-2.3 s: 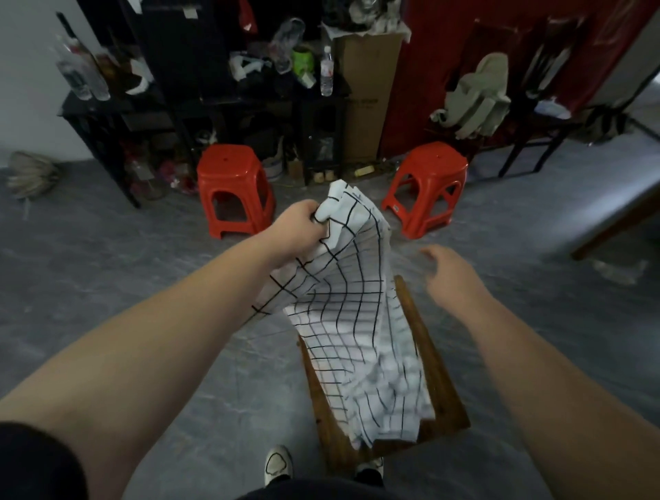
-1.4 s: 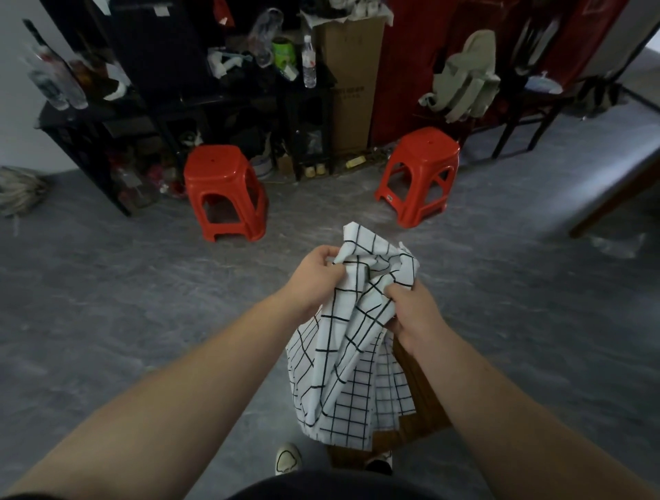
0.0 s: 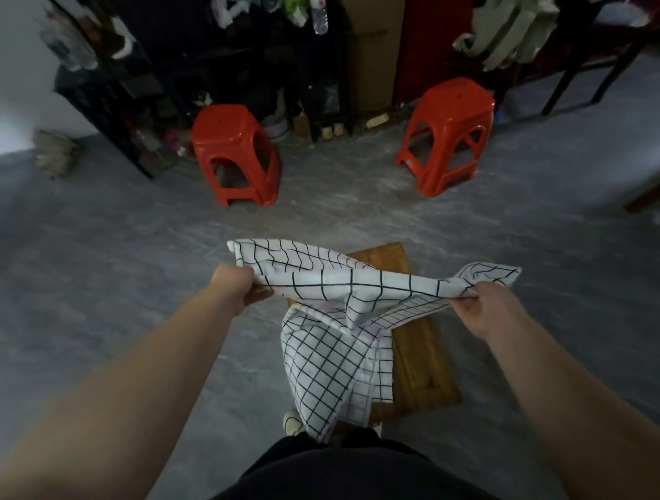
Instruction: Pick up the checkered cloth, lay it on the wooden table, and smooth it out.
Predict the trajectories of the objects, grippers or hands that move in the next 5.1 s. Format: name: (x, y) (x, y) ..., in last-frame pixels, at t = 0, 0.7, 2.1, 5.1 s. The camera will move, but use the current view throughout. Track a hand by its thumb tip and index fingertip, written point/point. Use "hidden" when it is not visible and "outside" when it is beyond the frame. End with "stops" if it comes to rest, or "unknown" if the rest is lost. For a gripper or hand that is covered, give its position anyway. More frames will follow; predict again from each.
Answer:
white checkered cloth: (351, 320) (344, 298) (295, 101) (358, 340)
left hand: (253, 282)/(260, 274) (169, 255)/(180, 248) outside (350, 493)/(350, 485)
right hand: (466, 292)/(464, 286) (430, 201)/(420, 198) outside (458, 467)/(456, 458)

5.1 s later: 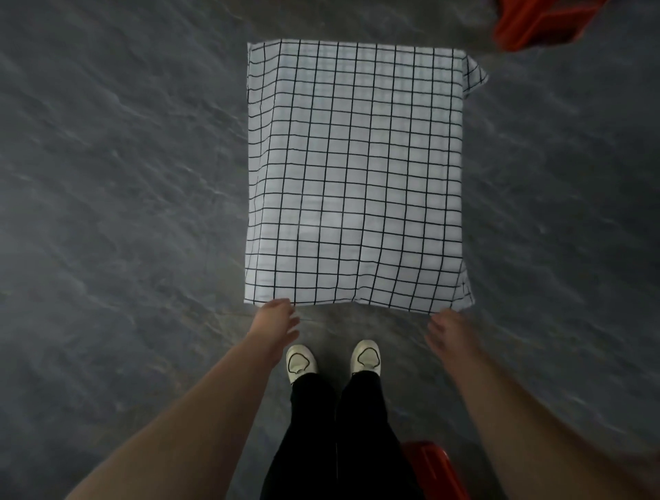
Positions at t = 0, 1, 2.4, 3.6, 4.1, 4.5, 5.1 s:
white checkered cloth: (357, 175) (357, 175) (357, 175) (357, 175) (357, 175) (338, 162) (338, 165)
left hand: (291, 308)/(295, 302) (381, 315)/(383, 268) (449, 269)/(454, 255) (365, 264)/(357, 223) (248, 268)/(229, 253) (248, 242)/(254, 256) (239, 259)/(241, 261)
right hand: (434, 322)/(432, 315) (485, 349)/(487, 300) (478, 301)/(488, 288) (439, 257)/(442, 220) (304, 247)/(295, 218) (276, 244)/(272, 218) (280, 254)/(259, 231)

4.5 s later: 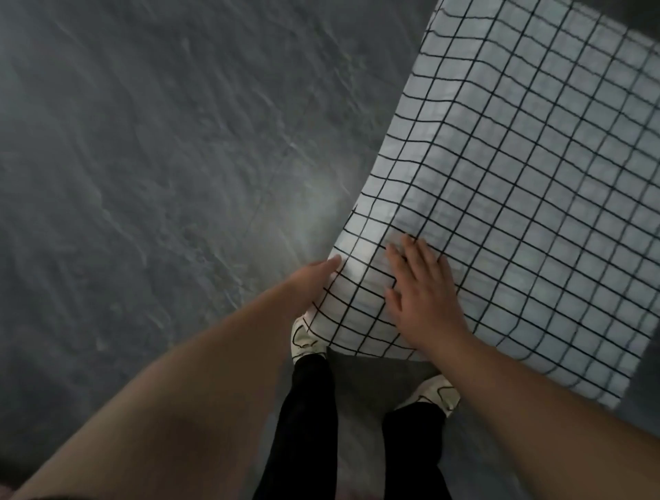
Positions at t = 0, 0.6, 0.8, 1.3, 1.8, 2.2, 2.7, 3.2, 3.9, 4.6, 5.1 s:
white checkered cloth: (500, 191) (499, 195) (506, 188) (529, 201) (525, 210) (508, 205) (499, 201) (497, 197) (513, 197) (541, 198) (541, 198)
left hand: (342, 256)/(335, 270) (317, 269)/(315, 268) (326, 267)/(332, 222) (369, 278)/(367, 276) (362, 310)/(354, 273) (336, 311)/(325, 276) (297, 305)/(304, 301) (289, 287)/(288, 288) (307, 309)/(309, 295) (384, 296)/(400, 237) (494, 353)/(549, 320)
right hand: (388, 284)/(395, 243) (385, 297)/(371, 254) (391, 298)/(372, 254) (429, 316)/(442, 266) (443, 323)/(446, 271) (438, 335)/(443, 272) (440, 340)/(443, 273) (438, 342)/(443, 273) (438, 337)/(442, 272) (511, 372)/(540, 322) (581, 406)/(640, 369)

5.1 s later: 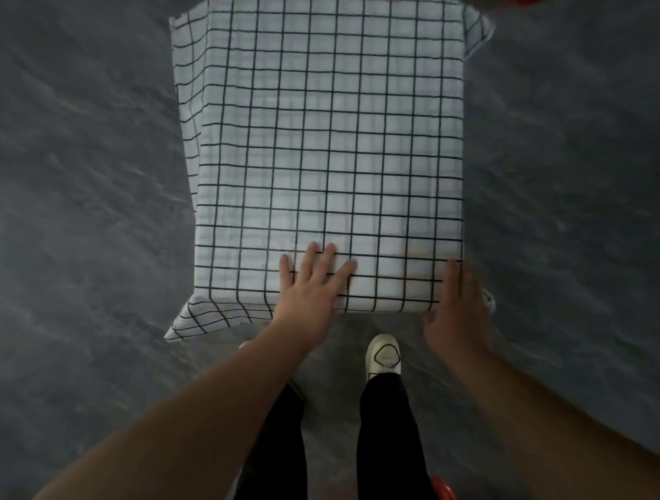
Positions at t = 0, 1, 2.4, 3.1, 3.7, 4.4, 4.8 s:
white checkered cloth: (325, 155) (325, 155) (325, 155) (325, 137) (333, 132) (325, 125) (320, 117)
left hand: (332, 302)/(351, 254) (316, 252)/(305, 207) (202, 143)/(188, 143) (184, 32)/(191, 24) (199, 24)/(203, 32) (191, 4)/(194, 13) outside
right hand: (431, 314)/(455, 260) (410, 260)/(408, 215) (280, 154)/(278, 125) (206, 39)/(211, 0) (204, 37)/(218, 9) (209, 49)/(221, 15) (209, 49)/(222, 16)

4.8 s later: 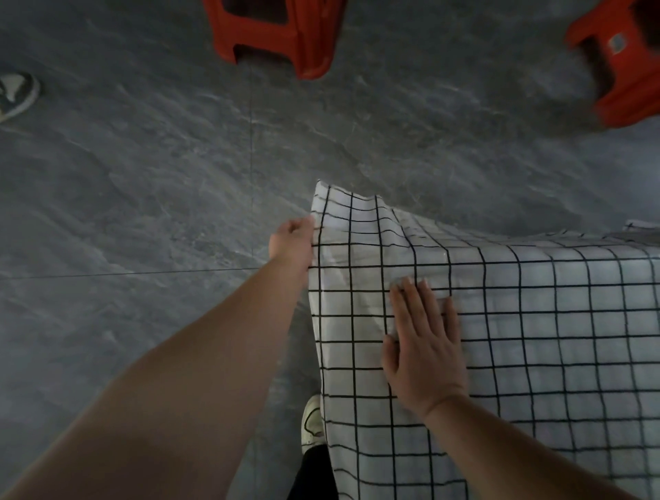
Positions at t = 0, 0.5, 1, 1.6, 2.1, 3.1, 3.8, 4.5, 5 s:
white checkered cloth: (510, 376) (525, 387) (529, 385) (525, 385) (526, 384) (521, 375) (532, 396) (499, 387) (499, 387)
left hand: (311, 218)/(313, 227) (347, 286)/(383, 260) (344, 287)/(362, 270) (327, 235)/(343, 263) (363, 281)/(406, 243) (314, 266)/(316, 259) (411, 265)/(411, 290) (496, 273)/(486, 252) (520, 276)/(506, 251)
right hand: (390, 333)/(400, 286) (390, 335)/(401, 287) (390, 335)/(401, 287) (389, 337)/(400, 288) (389, 337)/(400, 288) (386, 338)/(396, 288) (401, 339)/(406, 282) (559, 294)/(559, 253) (655, 294)/outside

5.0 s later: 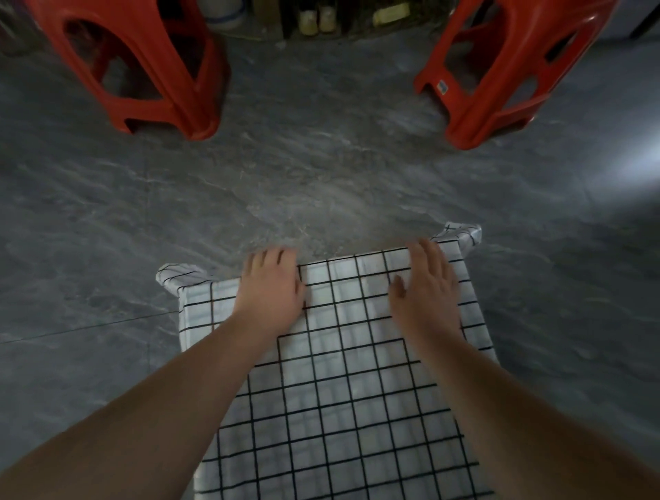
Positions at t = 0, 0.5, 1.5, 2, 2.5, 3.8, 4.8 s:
left hand: (294, 277)/(290, 258) (379, 262)/(368, 259) (226, 371)/(215, 331) (319, 471)/(316, 420) outside outside unknown
right hand: (399, 275)/(415, 241) (453, 278)/(457, 283) (446, 312)/(447, 274) (396, 439)/(379, 394) outside/(422, 471) outside unknown

